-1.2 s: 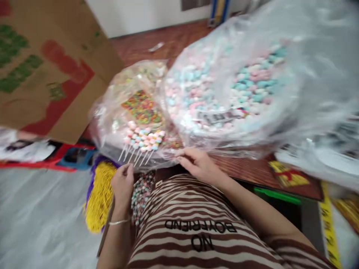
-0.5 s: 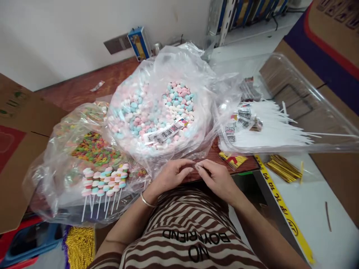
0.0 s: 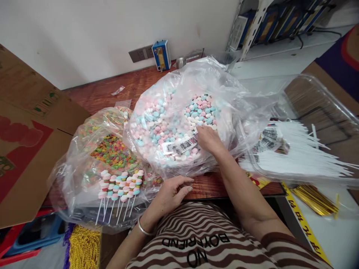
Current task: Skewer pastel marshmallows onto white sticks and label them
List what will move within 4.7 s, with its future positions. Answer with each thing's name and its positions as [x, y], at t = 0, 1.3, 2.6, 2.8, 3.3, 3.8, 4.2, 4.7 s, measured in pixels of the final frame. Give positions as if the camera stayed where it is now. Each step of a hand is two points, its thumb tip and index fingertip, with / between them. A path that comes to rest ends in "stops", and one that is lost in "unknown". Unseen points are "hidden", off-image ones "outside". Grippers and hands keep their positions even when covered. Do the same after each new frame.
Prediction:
clear printed candy wrapper: [183, 145] [180, 150] [172, 162] [171, 162] [165, 166] [159, 172] [141, 176] [133, 180]
left hand: [191, 188]/[195, 183] [183, 148]/[182, 148] [175, 158]/[175, 161] [168, 157]/[171, 161] [170, 163]/[169, 166] [156, 160]/[160, 170] [133, 166]/[141, 175] [132, 174]/[134, 176]
right hand: [200, 135]/[196, 128] [194, 143]/[193, 149] [182, 162]/[191, 176] [188, 161]/[187, 176] [179, 168]/[174, 168] [168, 177]/[166, 179] [146, 186]/[136, 183] [132, 187]/[133, 187]

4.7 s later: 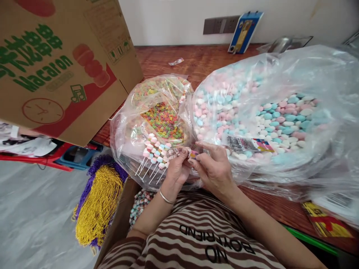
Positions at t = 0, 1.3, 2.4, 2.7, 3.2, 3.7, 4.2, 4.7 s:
clear printed candy wrapper: [182, 153] [125, 172] [169, 155] [173, 155] [179, 154] [189, 152] [195, 148] [214, 140]
pastel marshmallow skewer on white stick: hidden [177, 155] [203, 165] [208, 166] [217, 169] [220, 165] [221, 166] [224, 163]
left hand: [189, 147]/[186, 150] [122, 166]/[123, 172] [177, 148]/[174, 153] [184, 149]/[180, 152] [194, 150]/[188, 152] [196, 147]/[189, 148] [209, 147]/[203, 149] [218, 140]/[217, 142]
right hand: [193, 160]/[192, 161] [168, 162]/[164, 155] [233, 187]/[225, 182] [238, 187]/[230, 182] [250, 187]/[244, 187] [248, 187]/[244, 189] [246, 188]/[243, 190] [245, 184]/[243, 187]

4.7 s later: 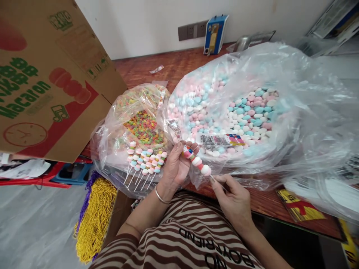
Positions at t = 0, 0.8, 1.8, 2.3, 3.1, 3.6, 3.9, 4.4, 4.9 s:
clear printed candy wrapper: [181, 142] [181, 142] [190, 142] [186, 144] [192, 143] [191, 144] [195, 145] [199, 146] [201, 146]
pastel marshmallow skewer on white stick: [197, 162] [198, 160] [204, 156] [201, 158] [204, 159] [205, 162] [206, 163] [211, 161] [211, 161]
left hand: [183, 141]/[184, 143] [176, 134]/[185, 129] [199, 142]/[205, 145] [185, 129]/[192, 134] [193, 131]/[196, 128] [191, 131]/[196, 140] [201, 140]/[198, 137] [207, 139]/[207, 144] [204, 141]/[209, 134]
right hand: [213, 180]/[212, 183] [212, 179]/[207, 183] [213, 170]/[210, 174] [211, 176]/[208, 171] [216, 169]/[210, 176] [212, 178]/[209, 175] [214, 177]/[206, 188] [218, 177]/[214, 175] [217, 174]/[212, 178]

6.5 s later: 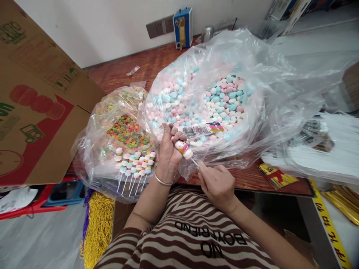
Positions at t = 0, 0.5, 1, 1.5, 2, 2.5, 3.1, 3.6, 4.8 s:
clear printed candy wrapper: [174, 140] [181, 142] [178, 143] [179, 144] [179, 142] [181, 143] [184, 143] [186, 141] [182, 143]
pastel marshmallow skewer on white stick: [185, 150] [187, 149] [186, 152] [187, 152] [188, 150] [190, 150] [193, 151] [193, 148] [189, 152]
left hand: [166, 121]/[172, 128] [174, 125]/[180, 130] [167, 124]/[177, 128] [176, 127]/[180, 138] [174, 128]/[179, 127] [177, 124]/[181, 131] [189, 131]/[192, 136] [193, 133]/[196, 137] [180, 124]/[181, 127]
right hand: [199, 171]/[195, 162] [197, 163]/[196, 171] [198, 164]/[194, 173] [199, 169]/[200, 178] [202, 164]/[198, 168] [200, 163]/[199, 162] [197, 160]/[196, 165] [201, 160]/[198, 162] [199, 167]/[196, 171]

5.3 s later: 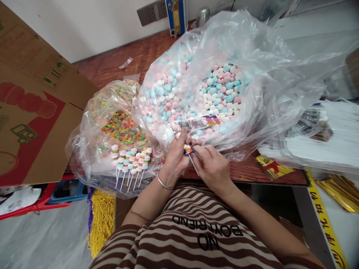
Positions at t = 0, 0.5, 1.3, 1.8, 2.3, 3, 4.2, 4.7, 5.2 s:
clear printed candy wrapper: [178, 139] [192, 130] [184, 135] [182, 136] [183, 137] [181, 131] [192, 122] [185, 126] [182, 131]
pastel marshmallow skewer on white stick: [186, 148] [191, 136] [188, 144] [187, 147] [187, 148] [187, 140] [196, 131] [191, 135] [189, 139]
left hand: [187, 124]/[189, 131] [192, 143]/[189, 133] [191, 126]/[191, 125] [192, 126]/[187, 129] [193, 126]/[188, 130] [197, 135]/[195, 134] [197, 144]/[198, 146] [197, 141]/[202, 140] [195, 143]/[200, 142]
right hand: [195, 155]/[193, 148] [194, 146]/[191, 146] [199, 151]/[196, 152] [195, 156]/[192, 156] [194, 157]/[187, 155] [194, 154]/[194, 160] [201, 149]/[199, 156] [197, 154]/[195, 159] [197, 154]/[193, 156]

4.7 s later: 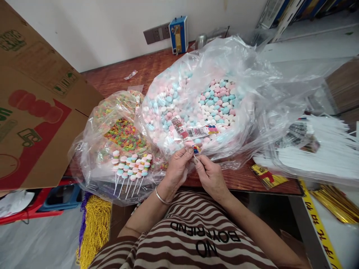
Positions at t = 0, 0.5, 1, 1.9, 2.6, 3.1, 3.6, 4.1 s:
clear printed candy wrapper: [185, 135] [181, 139] [185, 138] [174, 150] [197, 180] [215, 190] [224, 172] [225, 164]
pastel marshmallow skewer on white stick: [190, 143] [188, 147] [190, 145] [181, 155] [196, 181] [209, 186] [217, 173] [216, 166]
gold twist tie: hidden hidden hidden hidden hidden [239, 173] [220, 174] [209, 173]
left hand: [195, 149]/[200, 148] [193, 151]/[198, 150] [193, 152]/[200, 150] [196, 169]/[195, 169] [198, 188]/[196, 194] [198, 182]/[200, 186] [205, 177]/[209, 177] [201, 171]/[206, 167]
right hand: [195, 161]/[193, 166] [195, 161]/[192, 164] [199, 154]/[200, 165] [194, 166]/[190, 170] [224, 170]/[219, 168] [242, 174]/[240, 176] [223, 175]/[224, 178] [216, 177]/[217, 180]

